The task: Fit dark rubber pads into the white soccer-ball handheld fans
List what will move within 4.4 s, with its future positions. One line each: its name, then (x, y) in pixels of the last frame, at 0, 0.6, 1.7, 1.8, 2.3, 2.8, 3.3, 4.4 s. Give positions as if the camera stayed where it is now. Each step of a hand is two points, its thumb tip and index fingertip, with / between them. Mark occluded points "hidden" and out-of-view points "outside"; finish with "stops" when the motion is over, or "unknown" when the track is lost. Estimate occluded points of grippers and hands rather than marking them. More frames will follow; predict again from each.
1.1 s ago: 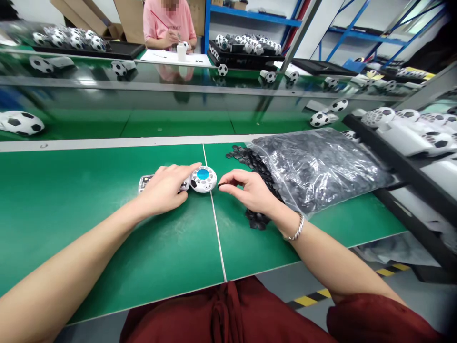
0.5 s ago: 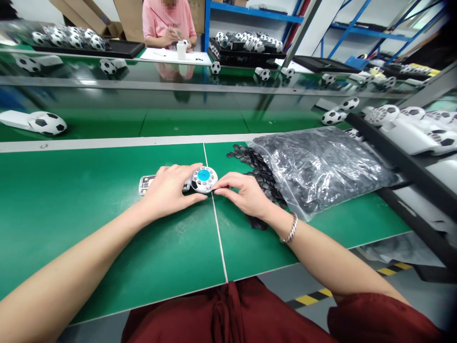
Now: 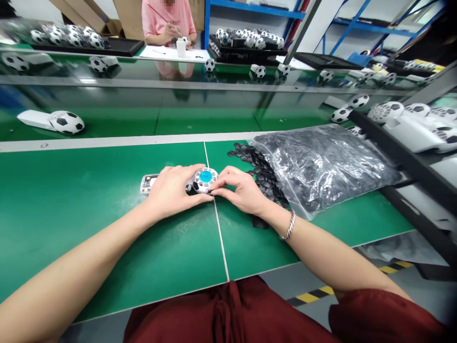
small dark rubber pad: (210, 192) (208, 191) (207, 190) (208, 190) (210, 186) (210, 184) (210, 186) (221, 187)
right hand: (212, 191)/(212, 191) (212, 191)/(212, 191) (211, 190)/(208, 190) (211, 190)/(210, 188) (212, 188)/(209, 169) (213, 184)/(209, 167) (214, 186)/(209, 183) (229, 188)/(223, 190)

